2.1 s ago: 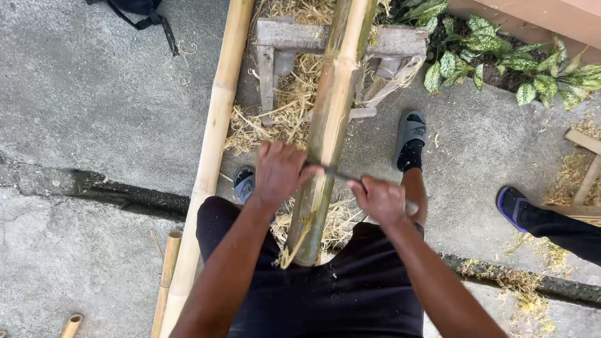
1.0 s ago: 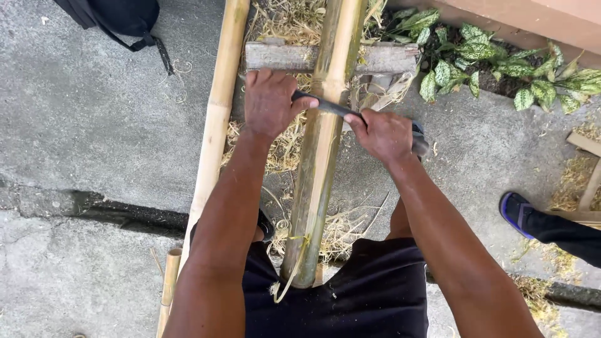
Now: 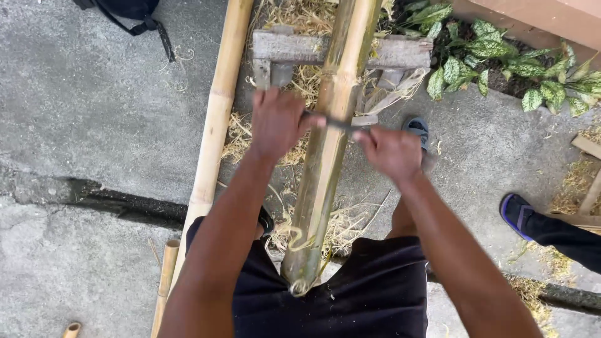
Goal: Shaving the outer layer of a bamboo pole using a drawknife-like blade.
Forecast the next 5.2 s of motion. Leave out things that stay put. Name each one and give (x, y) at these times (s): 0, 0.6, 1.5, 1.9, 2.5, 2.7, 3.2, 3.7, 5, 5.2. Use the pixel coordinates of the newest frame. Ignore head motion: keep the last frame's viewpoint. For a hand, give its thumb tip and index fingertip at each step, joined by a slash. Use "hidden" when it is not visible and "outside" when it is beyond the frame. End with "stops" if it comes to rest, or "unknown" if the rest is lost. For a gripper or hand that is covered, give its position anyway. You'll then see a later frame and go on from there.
long dark steel machete blade: (340, 125) (340, 126) (352, 92) (343, 138) (342, 155) (348, 90) (343, 137) (343, 84) (343, 92) (341, 97)
left hand: (325, 122)/(296, 117) (321, 124)/(294, 118) (337, 86)/(304, 77) (331, 136)/(303, 127) (329, 154)/(305, 146) (329, 87)/(301, 80) (329, 136)/(299, 126) (329, 77)/(298, 59) (333, 87)/(307, 66) (330, 86)/(301, 76)
right hand: (355, 134)/(374, 149) (350, 135)/(372, 148) (361, 99)/(376, 116) (356, 150)/(373, 162) (355, 163)/(371, 175) (359, 97)/(375, 117) (356, 139)/(373, 150) (352, 94)/(371, 110) (358, 102)/(372, 121) (357, 113)/(369, 129)

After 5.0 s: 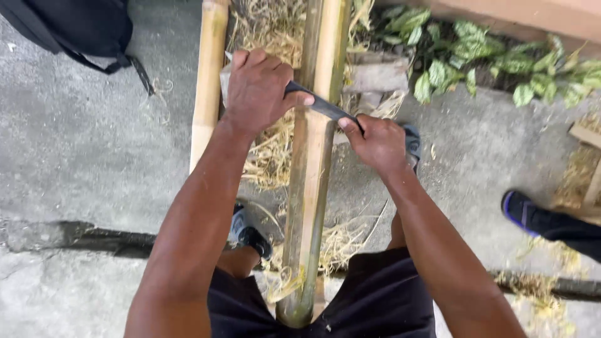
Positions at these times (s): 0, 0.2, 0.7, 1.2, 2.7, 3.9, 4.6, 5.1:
long dark steel machete blade: (325, 108) (323, 113) (322, 108) (325, 269) (334, 112) (332, 159) (327, 209) (329, 269)
left hand: (312, 106)/(284, 86) (309, 105)/(279, 96) (308, 106)/(274, 99) (313, 272)/(289, 267) (313, 111)/(284, 101) (316, 164)/(287, 157) (309, 215)/(283, 207) (303, 273)/(286, 269)
right hand: (342, 117)/(359, 133) (342, 127)/(357, 141) (341, 120)/(358, 134) (338, 272)/(360, 277) (346, 121)/(368, 133) (356, 161)/(368, 177) (339, 211)/(355, 214) (341, 270)/(357, 274)

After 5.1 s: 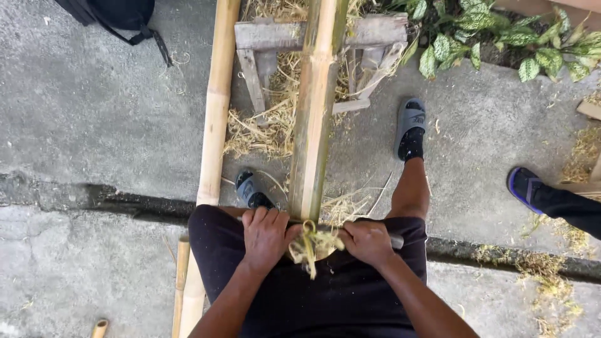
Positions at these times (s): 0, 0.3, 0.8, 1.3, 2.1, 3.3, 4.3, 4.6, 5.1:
long dark steel machete blade: (325, 228) (331, 131) (327, 100) (322, 238) (328, 73) (328, 112) (340, 147) (329, 180) (326, 202)
bunch of curly yellow bamboo shavings: (315, 246) (315, 246) (315, 246) (315, 246) (315, 246) (328, 253) (139, 184) (153, 165) (153, 165)
left hand: (300, 227)/(285, 223) (312, 128)/(294, 126) (306, 97)/(283, 94) (301, 231)/(284, 226) (303, 69)/(280, 70) (307, 251)/(311, 214) (136, 191)/(128, 192) (266, 199)/(254, 159) (274, 188)/(274, 182)
right hand: (338, 232)/(353, 236) (347, 136)/(358, 147) (337, 108)/(356, 118) (342, 235)/(351, 243) (339, 81)/(359, 94) (351, 140)/(364, 154) (363, 194)/(367, 194) (357, 194)/(359, 183) (362, 200)/(374, 203)

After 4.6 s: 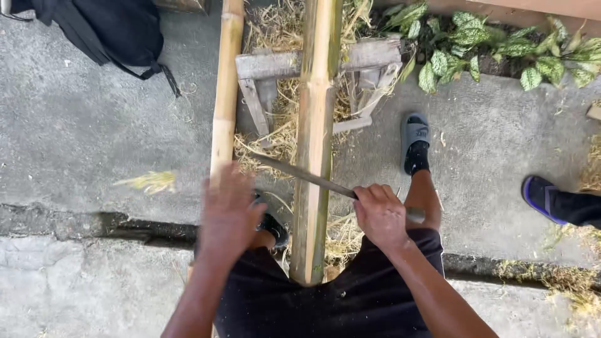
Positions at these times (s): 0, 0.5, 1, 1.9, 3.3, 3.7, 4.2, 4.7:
long dark steel machete blade: (327, 184) (326, 207) (320, 128) (314, 104) (320, 82) (319, 193) (323, 87) (321, 201)
left hand: (264, 207)/(250, 168) (273, 195)/(273, 190) (267, 114)/(254, 115) (279, 101)/(259, 86) (269, 66)/(261, 61) (273, 172)/(257, 186) (273, 77)/(265, 75) (269, 199)/(263, 198)
right hand: (357, 197)/(357, 186) (363, 202)/(375, 205) (362, 135)/(361, 136) (355, 120)/(359, 129) (368, 95)/(374, 106) (360, 187)/(367, 194) (366, 103)/(375, 113) (367, 197)/(367, 195)

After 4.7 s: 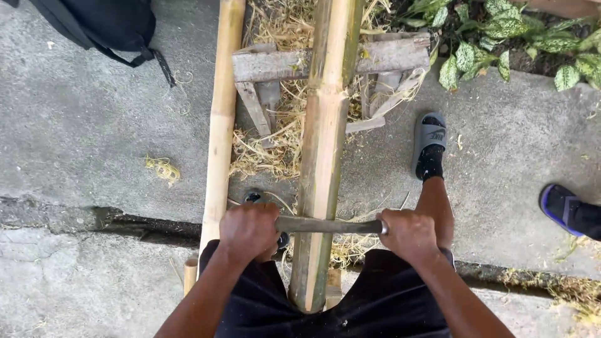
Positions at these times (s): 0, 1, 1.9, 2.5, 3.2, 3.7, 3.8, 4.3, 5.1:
long dark steel machete blade: (331, 226) (327, 200) (332, 194) (331, 189) (339, 118) (338, 219) (337, 204) (341, 145) (341, 99)
left hand: (273, 223)/(266, 222) (273, 183)/(259, 191) (282, 178)/(268, 183) (283, 174)/(266, 186) (287, 101)/(274, 107) (286, 201)/(281, 204) (287, 193)/(279, 191) (283, 149)/(282, 144) (327, 95)/(292, 82)
right hand: (382, 223)/(382, 220) (366, 203)/(377, 213) (376, 192)/(388, 206) (381, 185)/(388, 191) (384, 136)/(390, 139) (377, 217)/(384, 223) (380, 200)/(387, 210) (387, 149)/(397, 156) (354, 112)/(370, 121)

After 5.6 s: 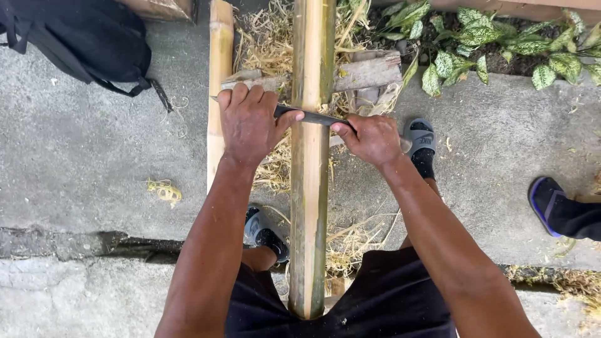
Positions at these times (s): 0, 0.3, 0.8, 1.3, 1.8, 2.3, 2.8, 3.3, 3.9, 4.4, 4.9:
long dark steel machete blade: (317, 118) (315, 125) (324, 216) (317, 127) (312, 163) (319, 247) (316, 102) (321, 249) (315, 241) (312, 172) (313, 117)
left hand: (305, 118)/(273, 110) (303, 122)/(272, 114) (311, 215)/(286, 212) (298, 126)/(269, 125) (296, 165)/(269, 158) (299, 252)/(274, 247) (303, 105)/(274, 96) (304, 254)/(281, 247) (267, 240)/(260, 225) (270, 173)/(256, 169) (263, 120)/(251, 114)
right hand: (333, 127)/(352, 133) (332, 135)/(353, 139) (343, 222)/(358, 230) (332, 135)/(353, 145) (327, 168)/(350, 176) (334, 250)/(356, 257) (333, 115)/(357, 125) (335, 252)/(357, 258) (362, 249)/(363, 232) (360, 182)/(372, 190) (356, 125)/(368, 126)

